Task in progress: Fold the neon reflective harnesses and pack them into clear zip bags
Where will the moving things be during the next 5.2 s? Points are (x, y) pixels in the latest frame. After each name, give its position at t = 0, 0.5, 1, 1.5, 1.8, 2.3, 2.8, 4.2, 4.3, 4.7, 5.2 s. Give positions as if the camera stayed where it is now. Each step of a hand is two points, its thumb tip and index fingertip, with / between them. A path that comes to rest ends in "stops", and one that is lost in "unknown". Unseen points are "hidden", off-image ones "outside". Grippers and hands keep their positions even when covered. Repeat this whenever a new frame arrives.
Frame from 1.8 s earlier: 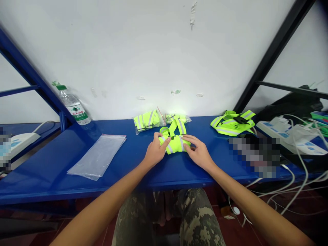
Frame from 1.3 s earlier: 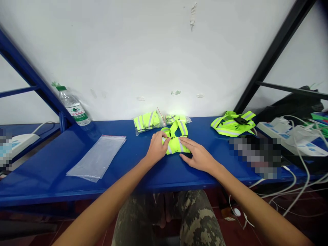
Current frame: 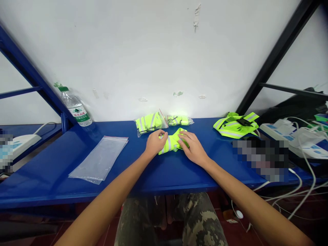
neon reflective harness: (173, 142) (174, 143) (175, 141) (179, 142) (176, 145) (175, 144) (171, 143) (177, 141) (179, 140) stops
clear zip bag: (100, 159) (100, 159) (100, 159) (100, 159) (100, 159) (100, 159) (100, 160) (141, 158) (143, 155) (146, 152) (148, 153)
left hand: (167, 133)/(166, 135) (171, 132)/(168, 132) (177, 136)/(171, 136) (178, 132)/(173, 139) (178, 131)/(171, 143) (163, 131)/(165, 135) (141, 144)/(139, 135) (163, 146)/(161, 153) (164, 145)/(163, 152) (165, 144)/(165, 149) (164, 144)/(165, 148)
right hand: (180, 142)/(176, 137) (177, 150)/(174, 139) (181, 135)/(179, 138) (177, 133)/(177, 132) (174, 146)/(174, 137) (173, 144)/(174, 136) (170, 141)/(172, 135) (176, 140)/(180, 132) (178, 139)/(182, 132) (180, 134)/(182, 132) (180, 137)/(182, 135)

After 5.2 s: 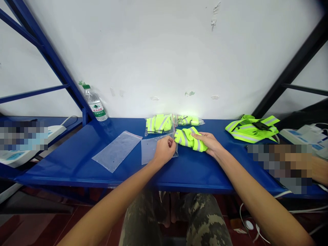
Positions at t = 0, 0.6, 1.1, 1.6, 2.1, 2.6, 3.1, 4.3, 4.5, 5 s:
clear zip bag: (158, 148) (153, 144) (155, 139) (158, 138) (159, 136) (157, 139) (157, 138) (170, 128) stops
left hand: (174, 142)/(174, 145) (173, 136)/(173, 140) (178, 135)/(176, 139) (179, 138)/(179, 141) (179, 132)/(179, 137) (178, 137)/(174, 136) (178, 134)/(175, 135) (189, 139)/(193, 130) (189, 140)/(192, 131) (184, 139)/(187, 129)

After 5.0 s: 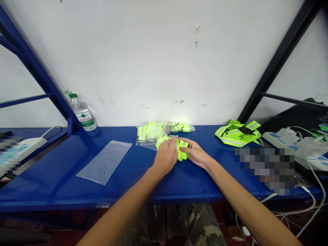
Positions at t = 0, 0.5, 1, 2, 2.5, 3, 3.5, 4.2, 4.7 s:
neon reflective harness: (176, 147) (176, 144) (175, 144) (172, 143) (172, 145) (167, 146) (166, 147) (167, 149) (167, 151)
clear zip bag: (159, 139) (164, 136) (164, 138) (161, 139) (163, 144) (165, 146) (165, 147) (167, 149) (167, 151)
left hand: (176, 147)/(178, 138) (175, 150)/(171, 150) (178, 153)/(176, 157) (176, 150)/(174, 154) (180, 156)/(177, 158) (184, 157)/(182, 158) (184, 157)/(182, 159) (178, 139)/(177, 134) (181, 142)/(177, 144)
right hand: (179, 148)/(177, 139) (182, 144)/(182, 136) (180, 146)/(183, 137) (179, 148)/(182, 138) (179, 146)/(184, 140) (175, 150)/(180, 144) (178, 150)/(177, 143) (180, 151)/(176, 141) (179, 151)/(178, 145)

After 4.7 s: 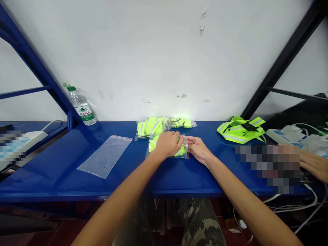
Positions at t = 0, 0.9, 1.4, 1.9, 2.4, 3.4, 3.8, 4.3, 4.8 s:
neon reflective harness: (168, 146) (167, 144) (168, 152) (168, 148) (170, 148) (173, 145) (173, 146) (175, 147) (175, 149)
clear zip bag: (168, 146) (167, 144) (168, 152) (168, 148) (170, 147) (173, 144) (173, 145) (175, 146) (175, 148)
left hand: (182, 137)/(177, 139) (181, 134)/(177, 136) (185, 134)/(176, 139) (179, 131)/(177, 131) (187, 137)/(182, 131) (180, 123)/(179, 127) (181, 123)/(181, 126) (188, 129)/(183, 133) (188, 133)/(187, 135)
right hand: (180, 147)/(178, 140) (185, 135)/(183, 137) (182, 141)/(183, 139) (183, 139)/(183, 141) (185, 137)/(185, 134) (187, 136)/(188, 132) stops

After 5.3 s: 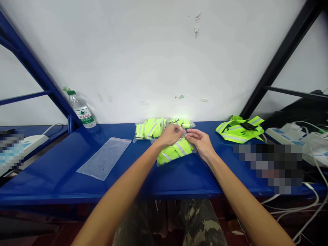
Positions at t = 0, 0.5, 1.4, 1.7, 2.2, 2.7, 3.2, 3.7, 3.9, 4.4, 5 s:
neon reflective harness: (174, 150) (175, 151) (167, 145) (168, 146) (172, 150) (173, 154) (174, 160) (173, 163) (174, 164) stops
clear zip bag: (174, 150) (175, 150) (168, 145) (168, 145) (171, 150) (172, 154) (172, 160) (172, 163) (172, 163) stops
left hand: (186, 131)/(185, 134) (188, 136)/(185, 139) (174, 127)/(173, 128) (176, 126)/(173, 126) (182, 130)/(180, 126) (180, 133)/(181, 131) (180, 139)/(183, 135) (178, 141)/(184, 137) (177, 143)/(183, 135) (180, 142)/(183, 137) (178, 142)/(181, 133)
right hand: (185, 137)/(187, 132) (185, 137)/(187, 131) (185, 137)/(185, 140) (189, 134)/(186, 136) (189, 133)/(189, 134) (188, 135)/(187, 136) (185, 139)/(184, 140) (183, 140)/(183, 142) (183, 142)/(185, 143) (183, 140)/(180, 140) (183, 140)/(182, 140)

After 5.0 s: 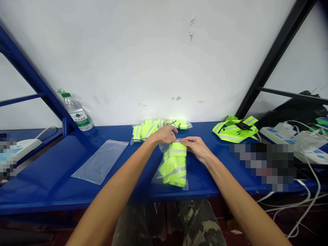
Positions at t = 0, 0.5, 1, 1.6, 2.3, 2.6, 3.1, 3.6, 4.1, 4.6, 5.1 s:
neon reflective harness: (174, 165) (174, 164) (174, 169) (172, 169) (168, 162) (169, 159) (174, 145) (183, 137) (182, 132) (180, 132) (178, 130)
clear zip bag: (172, 164) (173, 164) (173, 168) (170, 169) (167, 161) (169, 157) (175, 143) (183, 136) (183, 132) (181, 132) (179, 130)
left hand: (175, 143)/(178, 134) (175, 143)/(178, 135) (181, 144)/(182, 138) (176, 145)/(179, 138) (177, 139)/(170, 134) (172, 129)/(167, 128) (181, 140)/(177, 139) (189, 146)/(176, 128) (180, 143)/(180, 131) (175, 140)/(175, 134) (170, 141)/(173, 132)
right hand: (180, 141)/(180, 142) (181, 142)/(180, 142) (179, 145)/(180, 145) (177, 146)/(178, 147) (178, 141)/(186, 146) (179, 140)/(179, 142) (184, 136)/(183, 135) (183, 137)/(189, 137) (185, 137)/(187, 133) (181, 145)/(180, 142) (178, 147)/(176, 138)

